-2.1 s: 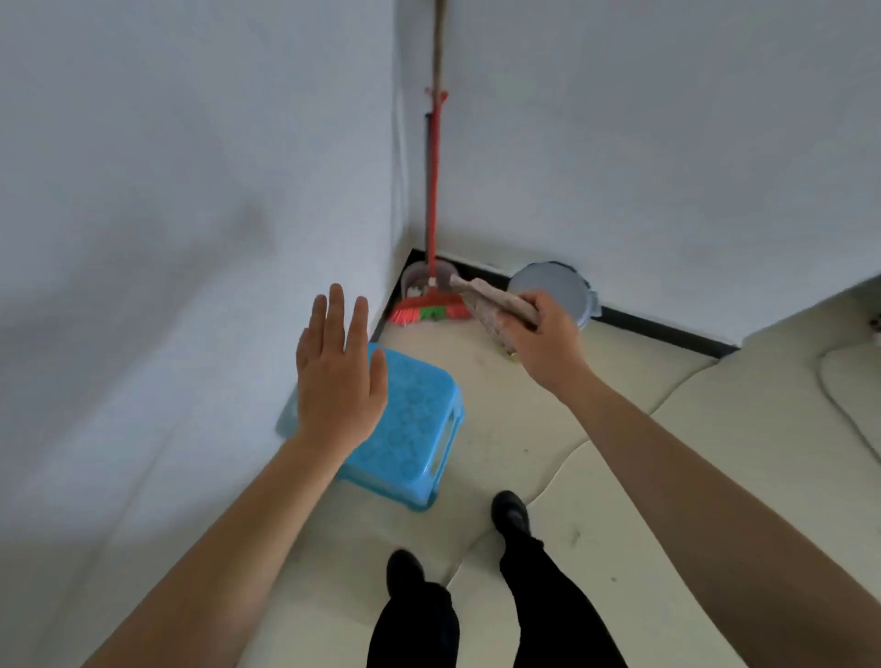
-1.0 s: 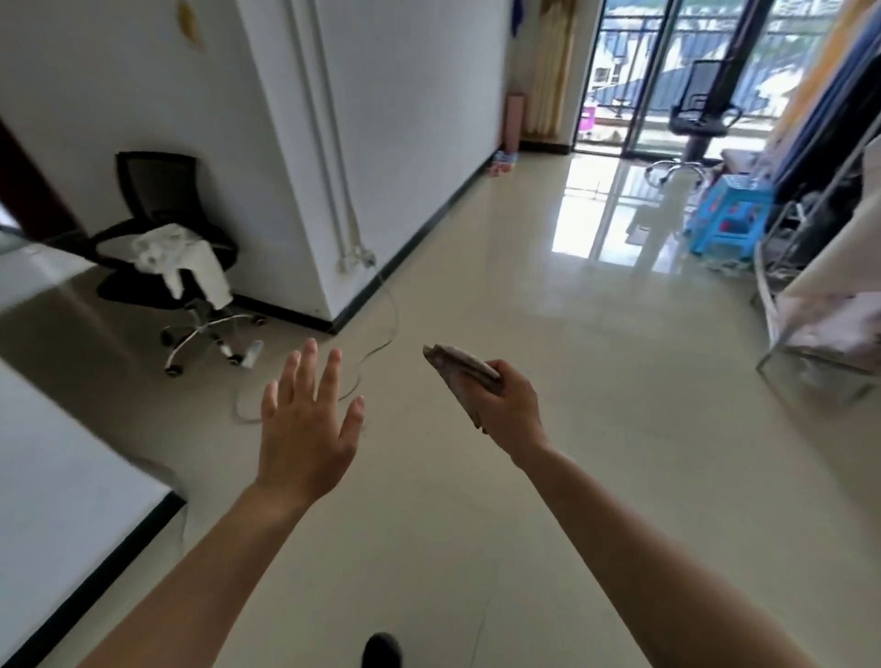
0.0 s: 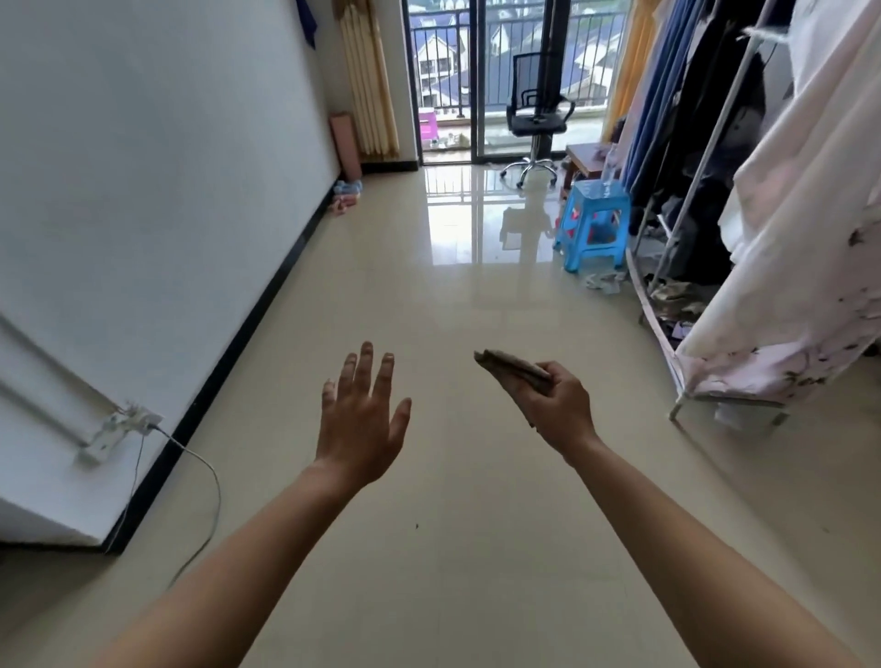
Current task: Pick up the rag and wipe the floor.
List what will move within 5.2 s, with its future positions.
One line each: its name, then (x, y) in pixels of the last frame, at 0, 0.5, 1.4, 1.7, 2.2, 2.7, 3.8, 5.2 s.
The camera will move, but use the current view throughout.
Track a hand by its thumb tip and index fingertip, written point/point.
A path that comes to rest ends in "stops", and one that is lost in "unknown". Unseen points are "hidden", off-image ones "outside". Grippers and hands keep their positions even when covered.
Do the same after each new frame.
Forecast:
white folded rag: (512, 373) (489, 232) (443, 181) (418, 219) (421, 308) (410, 373) (404, 397) (373, 399)
left hand: (406, 402)/(386, 356) (423, 249)/(404, 234) (414, 211)/(392, 209) (400, 255)/(380, 260) (427, 337)/(415, 348) (430, 403)/(418, 411) (419, 434)/(407, 438) (379, 426)/(368, 430)
right hand: (505, 373)/(522, 385) (485, 230)/(497, 238) (439, 180)/(445, 184) (423, 218)/(422, 220) (424, 307)/(423, 311) (416, 370)/(410, 375) (415, 397)/(407, 403) (383, 401)/(376, 407)

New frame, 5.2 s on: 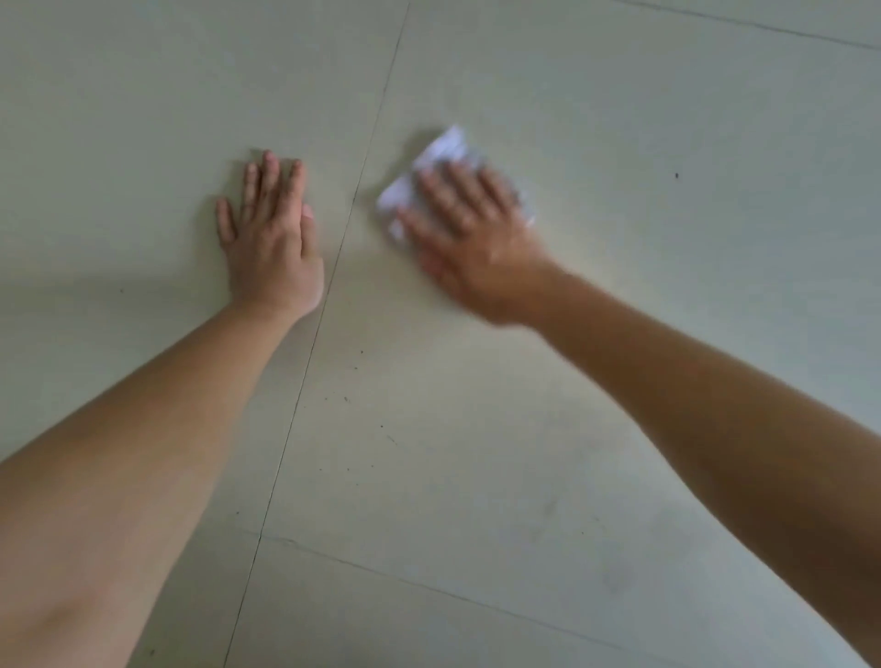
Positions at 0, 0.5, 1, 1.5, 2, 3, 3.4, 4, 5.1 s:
white folded rag: (447, 193) (480, 20) (406, 149) (476, 163) (675, 68) (580, 398) (631, 424) (568, 451) (642, 67)
left hand: (298, 211)/(292, 165) (300, 213)/(292, 166) (299, 213)/(293, 169) (300, 213)/(294, 168) (299, 213)/(293, 167) (447, 293)/(447, 244) (448, 296)/(448, 246) (446, 298)/(445, 250) (508, 217)/(491, 167)
right hand: (429, 243)/(408, 205) (460, 62)/(451, 14) (414, 202)/(380, 171) (462, 224)/(451, 178) (631, 106)/(635, 60) (577, 460)/(552, 409) (640, 474)/(615, 429) (589, 489)/(552, 450) (613, 107)/(601, 65)

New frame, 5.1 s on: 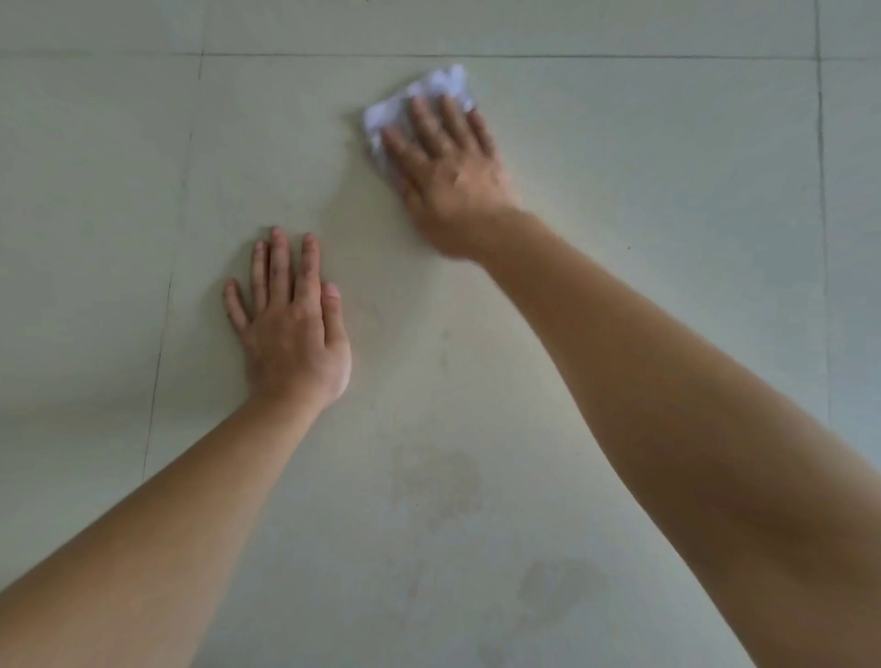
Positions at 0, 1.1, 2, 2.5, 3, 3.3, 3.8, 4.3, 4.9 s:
white folded rag: (421, 120) (584, 307) (689, 348) (599, 641) (655, 618) (770, 653) (641, 610) (723, 245) (654, 89)
left hand: (325, 289)/(303, 241) (392, 350)/(371, 300) (423, 387)/(403, 332) (506, 426)/(501, 363) (538, 462)/(533, 402) (536, 462)/(532, 400) (530, 391)/(522, 331) (516, 348)/(501, 292) (519, 347)/(498, 290)
right hand: (399, 164)/(388, 123) (587, 364)/(560, 317) (667, 398)/(650, 335) outside/(584, 654) outside/(631, 631) outside/(746, 655) outside/(620, 636) (685, 302)/(676, 247) (611, 131)/(612, 77)

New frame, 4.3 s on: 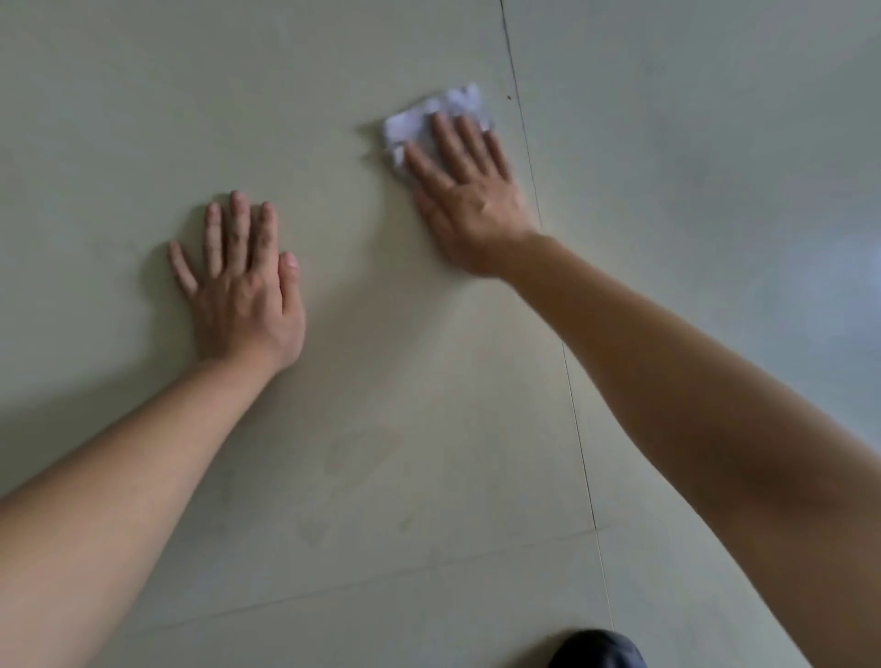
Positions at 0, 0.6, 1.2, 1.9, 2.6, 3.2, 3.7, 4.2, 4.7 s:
white folded rag: (438, 135) (356, 2) (603, 31) (657, 13) (634, 127) (663, 183) (741, 279) (750, 386) (646, 438)
left hand: (284, 259)/(261, 211) (288, 258)/(262, 211) (291, 260)/(266, 219) (498, 168)/(469, 119) (497, 176)/(473, 121) (498, 174)/(471, 121) (560, 255)/(578, 205) (579, 286)/(601, 245) (589, 296)/(593, 236)
right hand: (420, 190)/(409, 145) (326, 44)/outside (559, 58)/(571, 18) (622, 36)/outside (596, 177)/(597, 128) (617, 224)/(632, 169) (706, 301)/(718, 258) (711, 421)/(726, 375) (605, 487)/(623, 439)

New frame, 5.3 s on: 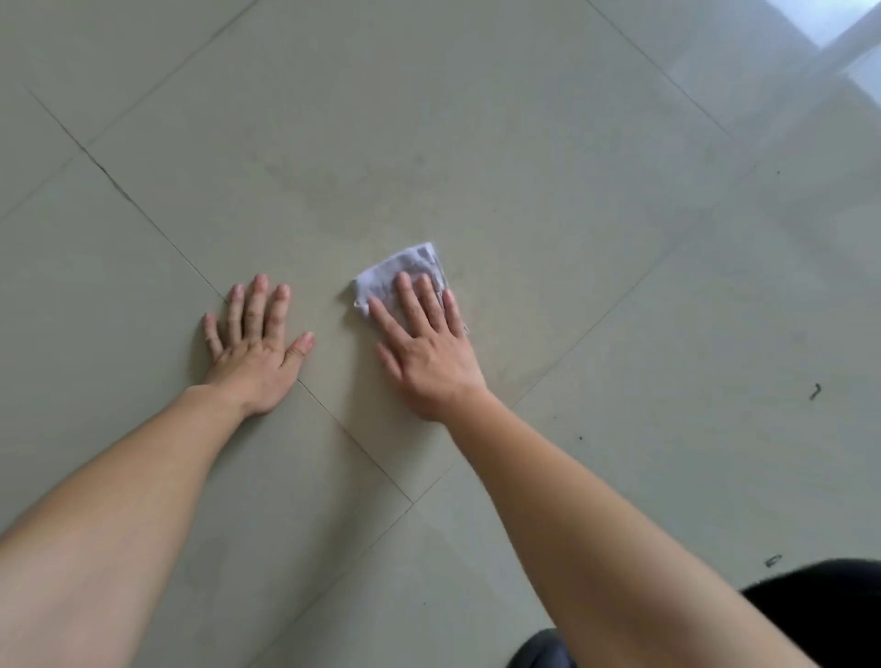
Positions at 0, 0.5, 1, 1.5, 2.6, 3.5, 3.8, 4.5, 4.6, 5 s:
white folded rag: (403, 287) (463, 177) (478, 113) (443, 83) outside outside outside (339, 4) outside outside
left hand: (306, 336)/(278, 289) (258, 324)/(272, 275) (236, 245)/(234, 234) (226, 199)/(192, 174) (229, 198)/(186, 170) (286, 92)/(248, 64) stops
right hand: (383, 344)/(377, 298) (431, 227)/(438, 180) (430, 144)/(450, 109) (413, 115)/(422, 82) (294, 30)/(274, 2) (418, 18)/outside (323, 25)/outside (373, 28)/(347, 12) outside (404, 14)/(398, 26)

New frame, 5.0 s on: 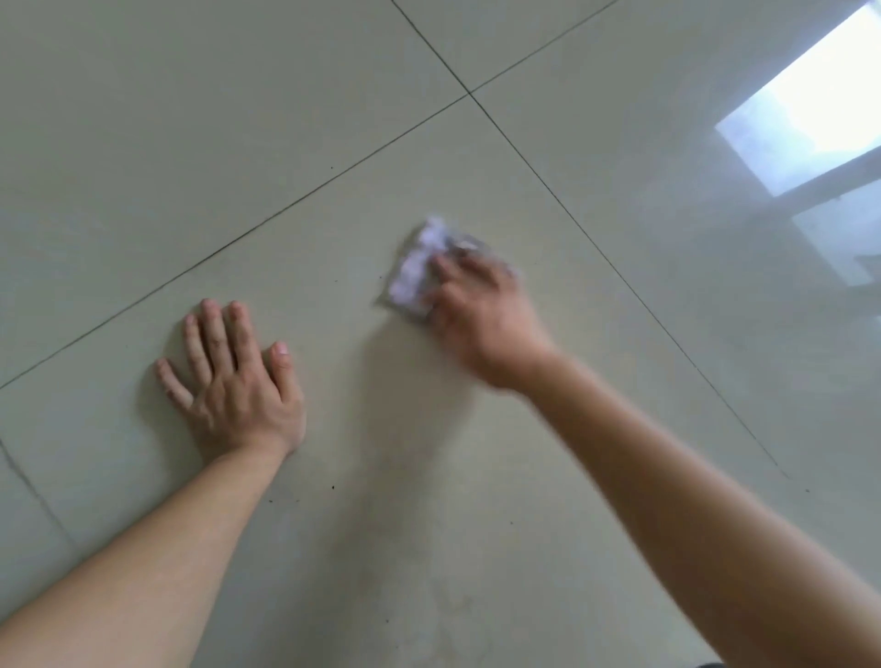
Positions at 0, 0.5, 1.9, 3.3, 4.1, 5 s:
white folded rag: (443, 271) (526, 188) (620, 399) (673, 499) (812, 384) (831, 298)
left hand: (272, 347)/(227, 310) (272, 347)/(228, 310) (485, 425)/(478, 369) (501, 431)/(486, 374) (511, 433)/(479, 379) (688, 322)/(639, 278)
right hand: (429, 299)/(418, 295) (494, 208)/(511, 176) (585, 430)/(591, 387) (637, 545)/(647, 490) (781, 408)/(780, 367) (813, 328)/(797, 289)

